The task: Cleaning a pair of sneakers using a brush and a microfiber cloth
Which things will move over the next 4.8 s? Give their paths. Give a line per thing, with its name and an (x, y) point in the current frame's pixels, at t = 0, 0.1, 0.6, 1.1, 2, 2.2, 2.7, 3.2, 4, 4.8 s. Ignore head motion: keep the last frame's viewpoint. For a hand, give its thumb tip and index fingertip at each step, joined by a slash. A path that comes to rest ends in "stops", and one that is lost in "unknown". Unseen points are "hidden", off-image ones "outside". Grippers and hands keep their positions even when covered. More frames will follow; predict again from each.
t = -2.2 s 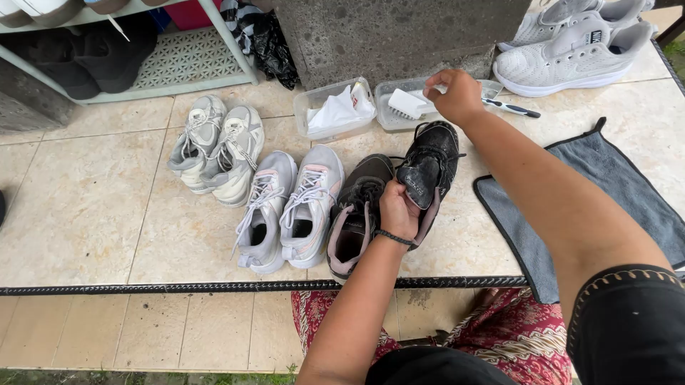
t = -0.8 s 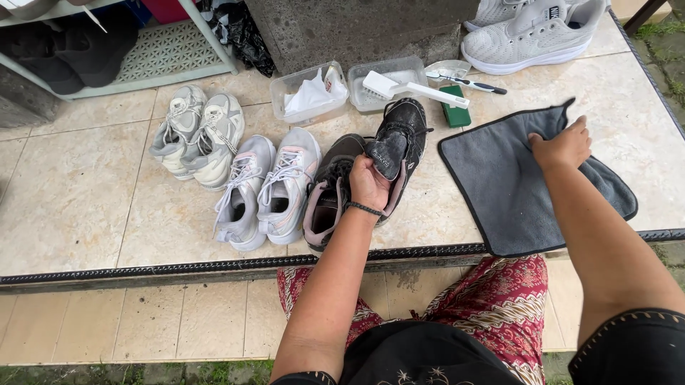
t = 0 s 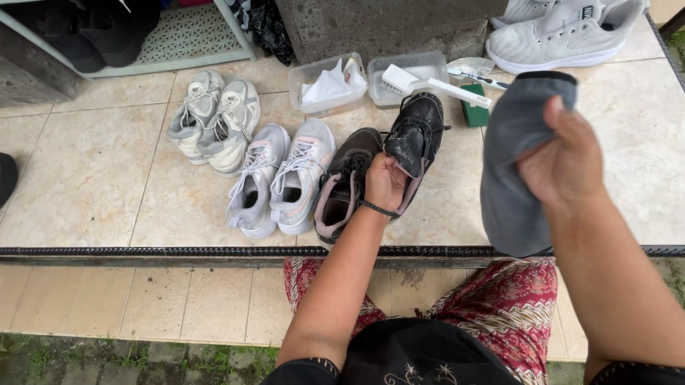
black sneaker with pink lining: (410, 148) (406, 148) (405, 139) stops
gray and yellow microfiber cloth: (519, 163) (464, 168) (416, 188) (419, 189) (418, 187) stops
left hand: (394, 159)/(391, 156) (396, 158)/(398, 152) (392, 155)/(401, 151) (393, 139)/(387, 142) (396, 138)/(393, 137) (387, 141)/(385, 137) (380, 134)/(380, 133) (380, 133)/(378, 133) (394, 136)/(383, 130) (371, 133)/(387, 128)
right hand: (552, 104)/(531, 92) (479, 118)/(470, 118) (395, 122)/(399, 140) (398, 119)/(395, 136) (397, 124)/(394, 123) (382, 124)/(386, 125) (385, 138)/(396, 126) (402, 126)/(408, 126) (395, 134)/(411, 133) (382, 142)/(399, 129)

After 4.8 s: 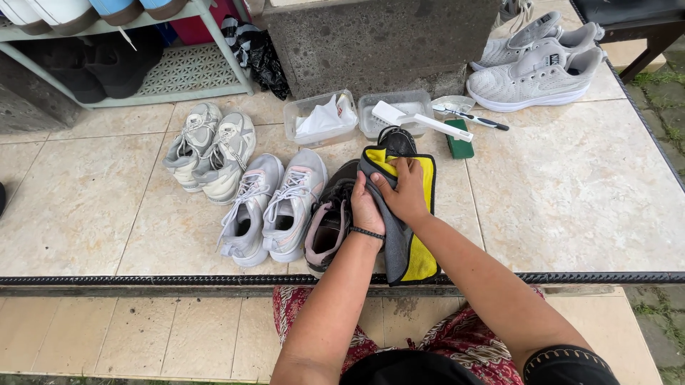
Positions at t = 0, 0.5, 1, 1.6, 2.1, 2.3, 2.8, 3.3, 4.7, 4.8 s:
black sneaker with pink lining: (394, 169) (394, 168) (394, 170) (393, 170) (391, 182) (393, 182) (395, 187) (397, 185) (402, 202) (403, 204)
gray and yellow microfiber cloth: (405, 217) (407, 213) (408, 215) (407, 219) (484, 199) (464, 200) (444, 190) (456, 211) (446, 212) (443, 218)
left hand: (363, 167)/(378, 162) (367, 169)/(384, 160) (361, 169)/(385, 163) (365, 167)/(380, 162) (363, 172)/(376, 161) (365, 172)/(379, 160) (376, 171)/(386, 163) (373, 175)/(385, 165) (384, 176)/(393, 170) (391, 175)/(396, 170)
right hand: (373, 176)/(390, 163) (400, 150)/(400, 168) (380, 180)/(388, 162) (383, 195)/(389, 190) (528, 177)/(511, 159) (505, 161)/(486, 157) (401, 163)/(405, 152) (465, 174)/(458, 174) (421, 205)/(413, 210) (435, 201)/(425, 210)

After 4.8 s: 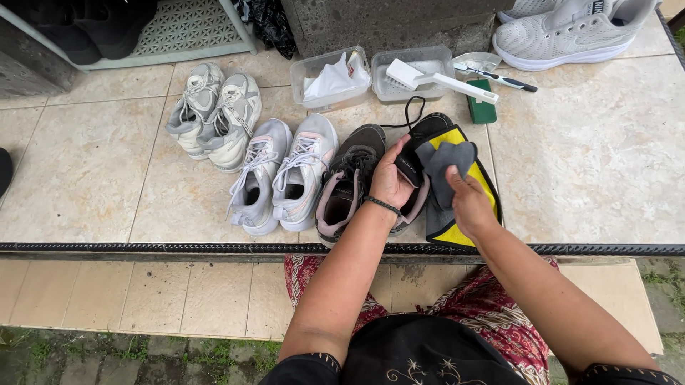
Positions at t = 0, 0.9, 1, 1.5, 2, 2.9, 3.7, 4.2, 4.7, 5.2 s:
gray and yellow microfiber cloth: (457, 185) (475, 177) (481, 178) (477, 173) (488, 177) (466, 196) (472, 190) (473, 190) (472, 198) (462, 176)
left hand: (403, 139)/(409, 134) (413, 170)/(400, 138) (414, 170)/(401, 140) (412, 168)/(400, 143) (415, 167)/(402, 141) (406, 157)/(400, 139) (410, 165)/(400, 142) stops
right hand: (450, 168)/(438, 177) (442, 156)/(453, 168) (448, 162)/(459, 176) (439, 143)/(444, 139) (489, 138)/(486, 134) (425, 182)/(423, 169) (436, 175)/(438, 163) (437, 171)/(439, 163) (434, 176)/(437, 174) (431, 130)/(434, 122)

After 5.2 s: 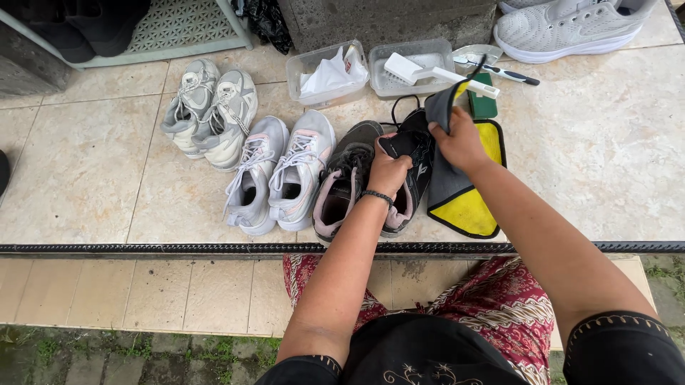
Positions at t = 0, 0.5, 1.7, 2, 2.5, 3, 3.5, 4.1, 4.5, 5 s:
black sneaker with pink lining: (409, 170) (408, 170) (413, 165) (410, 167) (407, 171) (410, 167) (426, 172) (433, 181) (431, 180) (437, 178)
gray and yellow microfiber cloth: (463, 171) (463, 172) (463, 203) (457, 216) (444, 187) (439, 192) (479, 189) (484, 184) (481, 182) (466, 196)
left hand: (407, 159)/(397, 137) (407, 159)/(395, 138) (409, 143)/(385, 133) (408, 133)/(383, 131) (380, 131)/(382, 131) (398, 145)/(398, 139) (459, 180)/(464, 160) (473, 182)/(474, 168) (470, 184)/(469, 185) (426, 187)/(429, 166)
right hand: (431, 125)/(434, 116) (421, 126)/(432, 122) (420, 197)/(423, 178) (414, 191)/(416, 176) (428, 138)/(425, 137) (443, 126)/(449, 134) (443, 118)/(446, 110) (444, 137)/(441, 127) (435, 151)/(432, 143) (430, 146)/(430, 146)

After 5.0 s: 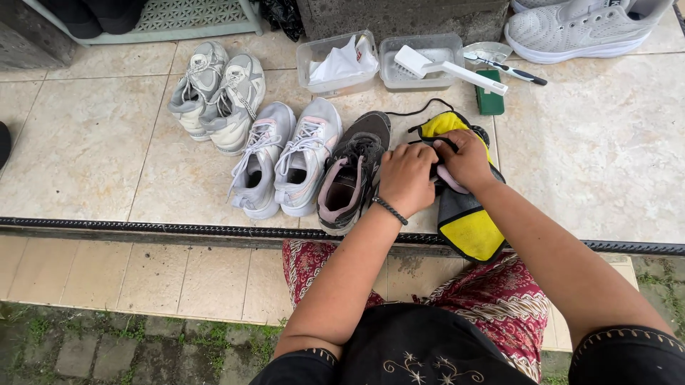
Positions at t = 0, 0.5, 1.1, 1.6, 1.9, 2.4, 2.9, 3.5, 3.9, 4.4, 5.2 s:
black sneaker with pink lining: (440, 172) (431, 170) (456, 176) (458, 178) (450, 177) (453, 173) (451, 174) (442, 158) (438, 154) (434, 147) (437, 143)
gray and yellow microfiber cloth: (467, 192) (473, 183) (469, 205) (468, 207) (464, 204) (464, 203) (465, 200) (484, 198) (495, 174) (464, 202) (464, 202)
left hand: (428, 181)/(433, 160) (404, 169)/(406, 161) (415, 173)/(417, 173) (417, 183)/(418, 185) (416, 176)/(416, 181) (416, 172)/(415, 175) (417, 177)/(415, 183) (408, 186)/(409, 175) (400, 181)/(401, 166) (406, 172)/(405, 162) (417, 186)/(424, 180)
right hand: (435, 141)/(434, 141) (493, 101)/(485, 106) (428, 137)/(433, 157) (414, 148)/(420, 172) (451, 120)/(431, 139) (439, 141)/(436, 151) (431, 162)/(428, 151) (527, 130)/(525, 130) (546, 134)/(544, 124) (473, 171)/(475, 159) (469, 84)/(475, 68)

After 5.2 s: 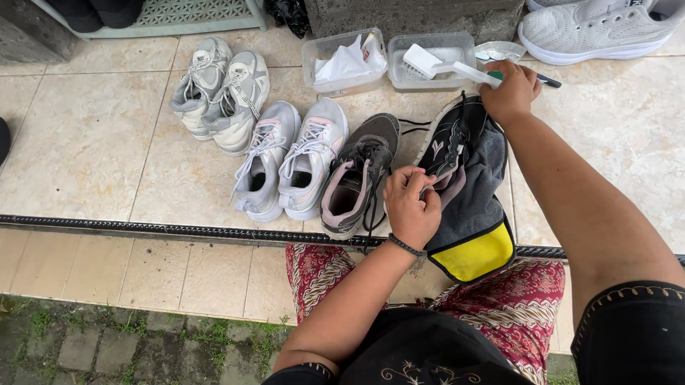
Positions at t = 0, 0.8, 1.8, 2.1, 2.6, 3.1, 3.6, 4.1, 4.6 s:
white scrub brush: (455, 68) (467, 53) (461, 61) (478, 63) (482, 144) (481, 163) (495, 146) (493, 143) (472, 167)
left hand: (426, 193)/(433, 187) (429, 196)/(435, 189) (418, 190)/(424, 184) (422, 191)/(425, 183) (420, 190)/(422, 186) (420, 188)/(407, 182) stops
right hand: (480, 86)/(487, 69) (485, 72)/(492, 66) (472, 71)/(480, 77) (495, 92)/(493, 91) (502, 150)/(505, 151) (500, 167)/(506, 159) (505, 151)/(520, 149) (509, 151)/(520, 146) (489, 173)/(497, 162)

